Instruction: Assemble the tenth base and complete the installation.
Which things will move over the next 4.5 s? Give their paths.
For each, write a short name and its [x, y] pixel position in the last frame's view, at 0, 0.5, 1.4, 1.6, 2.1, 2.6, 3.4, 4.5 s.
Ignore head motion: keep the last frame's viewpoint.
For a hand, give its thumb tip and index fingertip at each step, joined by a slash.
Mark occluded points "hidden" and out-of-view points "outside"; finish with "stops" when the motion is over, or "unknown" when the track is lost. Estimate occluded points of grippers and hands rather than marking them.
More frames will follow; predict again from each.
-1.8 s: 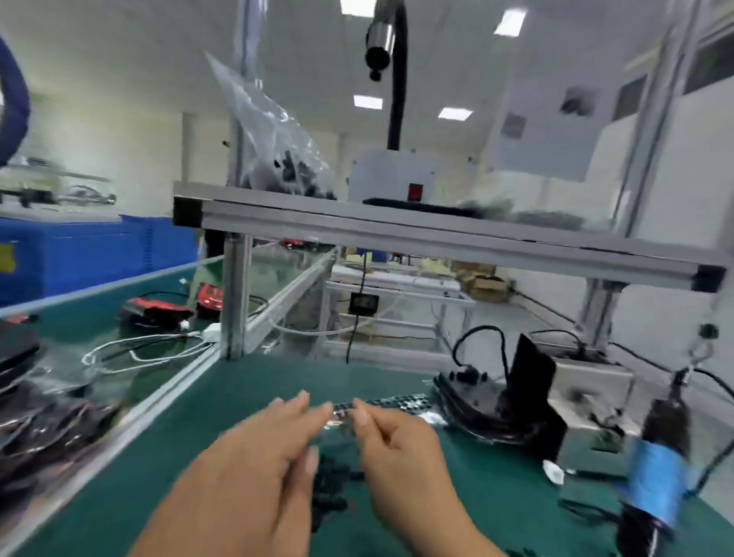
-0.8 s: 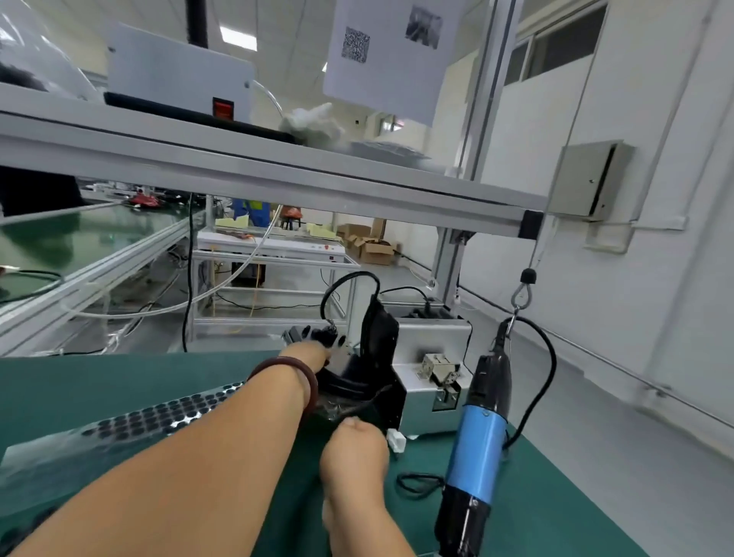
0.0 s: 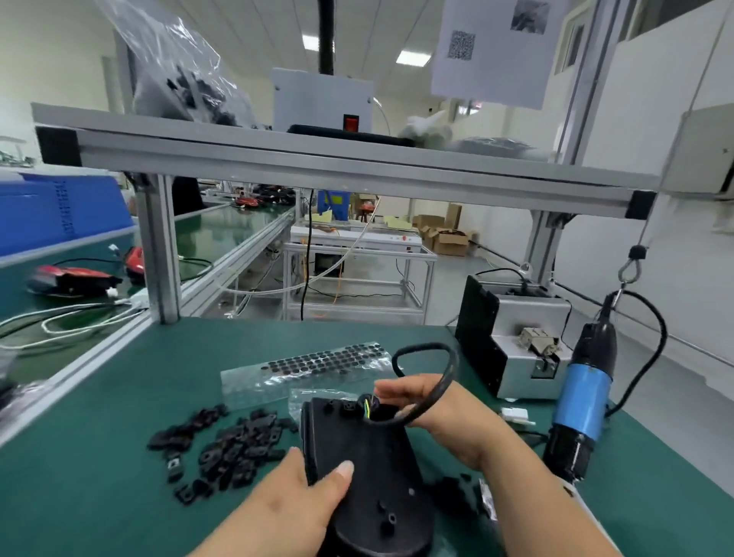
black plastic base: [367, 477] [357, 478] [344, 469] stops
black cable with white connector: [450, 358] [380, 275] [382, 295] [350, 291] [316, 284] [243, 288] [342, 272] [332, 403]
left hand: [350, 449]/[338, 441] [363, 314]/[375, 333] [347, 309]/[327, 363] [317, 298]/[329, 317] [279, 258]/[289, 291] [353, 282]/[364, 236] [337, 265]/[295, 279] [343, 385]/[355, 376]
right hand: [394, 424]/[372, 391] [381, 422]/[358, 400] [398, 287]/[385, 300] [369, 287]/[369, 317] [378, 332]/[400, 360] [350, 275]/[360, 299] [502, 271]/[496, 306] [342, 404]/[330, 412]

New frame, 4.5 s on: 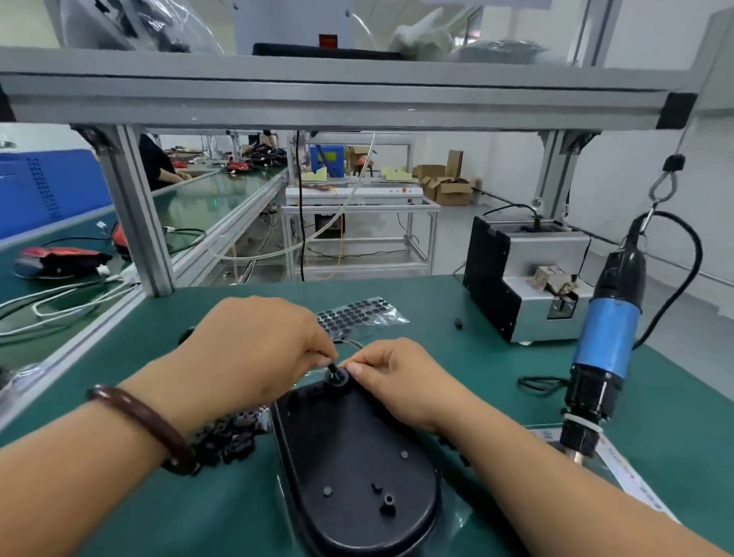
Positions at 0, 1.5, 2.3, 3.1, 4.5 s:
black cable with white connector: [330, 363] [216, 368] [228, 341] [241, 353] [249, 355]
left hand: [344, 342]/[356, 332] [241, 413]/[243, 342] [337, 405]/[343, 400] [329, 389]/[332, 397] [322, 382]/[341, 375]
right hand: [346, 362]/[334, 372] [361, 390]/[341, 364] [449, 325]/[449, 337] [338, 370]/[334, 352] [328, 363]/[309, 381]

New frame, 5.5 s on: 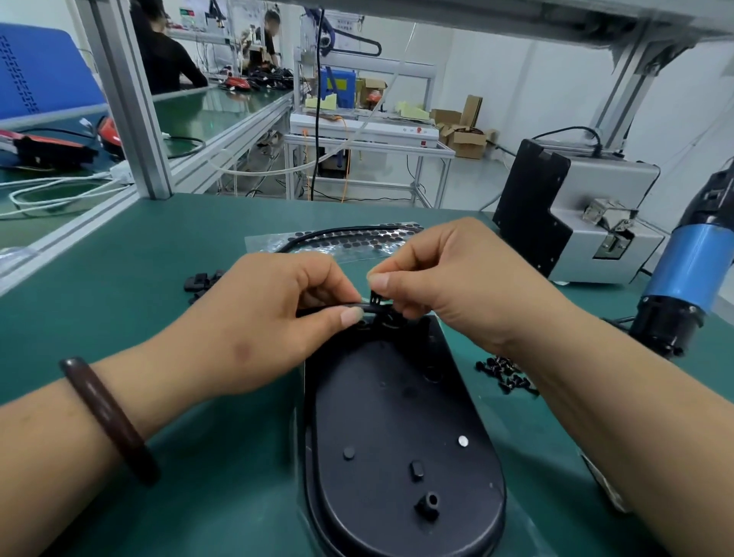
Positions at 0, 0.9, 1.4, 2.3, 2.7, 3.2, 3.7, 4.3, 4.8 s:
black cable with white connector: [296, 241] [300, 243] [298, 240] [286, 245] [287, 248] [288, 252] [309, 254] stops
small black cable clamp: [376, 299] [369, 316] [365, 321] [364, 319] [360, 320] [365, 318] [361, 313] [361, 314] [355, 316]
left hand: [362, 315]/[359, 311] [358, 315]/[360, 308] [355, 309]/[375, 309] [351, 312]/[375, 299] [349, 333]/[374, 317] [371, 334]/[380, 316] [367, 314]/[377, 312] [358, 309]/[357, 319] [352, 314]/[358, 323]
right hand: [368, 283]/[374, 291] [352, 294]/[363, 306] [410, 253]/[416, 263] [467, 358]/[479, 361] [353, 309]/[368, 320] [360, 317]/[370, 318] [365, 311]/[358, 303] [366, 316]/[369, 322] [363, 320]/[372, 331]

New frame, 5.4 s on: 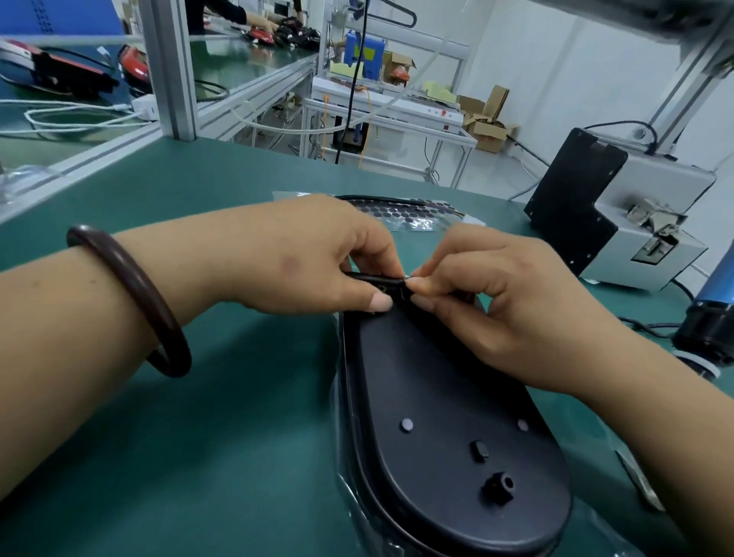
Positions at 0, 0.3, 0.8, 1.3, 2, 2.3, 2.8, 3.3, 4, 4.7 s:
black cable with white connector: [350, 198] [354, 195] [356, 188] [342, 189] [308, 189] [311, 188] [337, 163] [343, 168] [354, 189] [312, 192]
small black cable clamp: [401, 289] [411, 279] [406, 280] [398, 283] [405, 286] [408, 291] [417, 287] stops
blue and black electric screwdriver: [719, 293] [719, 293] [719, 293] [719, 293] [719, 293] [719, 293] [719, 293] [719, 293] [715, 278] outside
left hand: [400, 308]/[412, 293] [393, 281]/[411, 282] [393, 275]/[401, 284] [389, 280]/[401, 288] [396, 306]/[418, 290] [396, 308]/[428, 287] [424, 304]/[433, 285] [420, 304]/[417, 288] [424, 303]/[414, 289] [422, 300]/[424, 286]
right hand: [417, 288]/[424, 300] [420, 281]/[423, 288] [418, 282]/[420, 293] [420, 286]/[425, 296] [425, 284]/[440, 295] [426, 300]/[438, 311] [447, 306]/[429, 312] [468, 292]/[419, 287] outside outside

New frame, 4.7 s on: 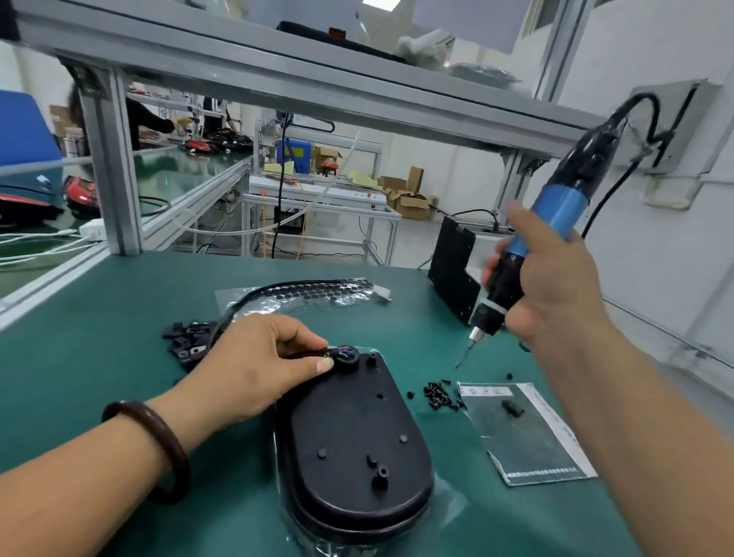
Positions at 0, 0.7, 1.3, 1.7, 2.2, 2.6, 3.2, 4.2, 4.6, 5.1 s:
black cable with white connector: [239, 304] [234, 297] [229, 304] [230, 308] [229, 307] [225, 302] [222, 304] [248, 297] stops
blue and black electric screwdriver: [545, 224] [391, 192] [375, 191] [364, 192] [361, 194] [368, 195] [362, 196] [495, 283] [508, 294] [527, 299]
left hand: [331, 364]/[331, 353] [334, 367]/[333, 346] [332, 371]/[332, 355] [336, 369]/[334, 338] [336, 370]/[337, 340] [335, 367]/[331, 343] [336, 370]/[329, 347] [346, 355]/[340, 359] [344, 349]/[346, 345] [218, 267]/[222, 261]
right hand: [505, 201]/[520, 218] [340, 188]/[362, 193] [316, 203]/[340, 191] [313, 217]/[317, 202] [302, 233]/[313, 209] [320, 226]/[334, 202] [313, 232]/[328, 190] [462, 293]/[481, 282] [485, 275]/[492, 285] [504, 266]/[522, 280]

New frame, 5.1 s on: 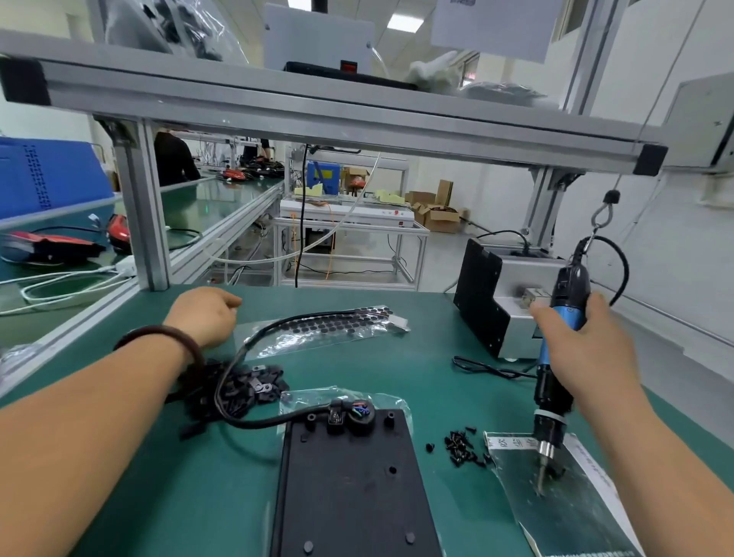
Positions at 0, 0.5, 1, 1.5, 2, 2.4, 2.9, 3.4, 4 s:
black cable with white connector: [243, 350] [279, 322] [295, 324] [249, 422] stops
blue and black electric screwdriver: [562, 339] [582, 344] stops
clear sheet of black round pads: [318, 328] [318, 328] [318, 328] [335, 324] [340, 259] [372, 318] [363, 336] [354, 341] [356, 328]
left hand: [234, 303]/[238, 297] [299, 342]/[260, 330] [313, 343]/[284, 341] [316, 344]/[271, 325] [309, 298]/[288, 261] [344, 348]/[322, 321] [345, 345]/[344, 321] [350, 346]/[339, 337] [340, 331]/[347, 335]
right hand: [533, 300]/[556, 313] [476, 307]/[536, 253] [429, 320]/[475, 256] [433, 331]/[473, 269] [416, 335]/[449, 269] [352, 305]/[367, 229] [362, 317]/[354, 306] [358, 331]/[353, 316] [360, 330]/[351, 327]

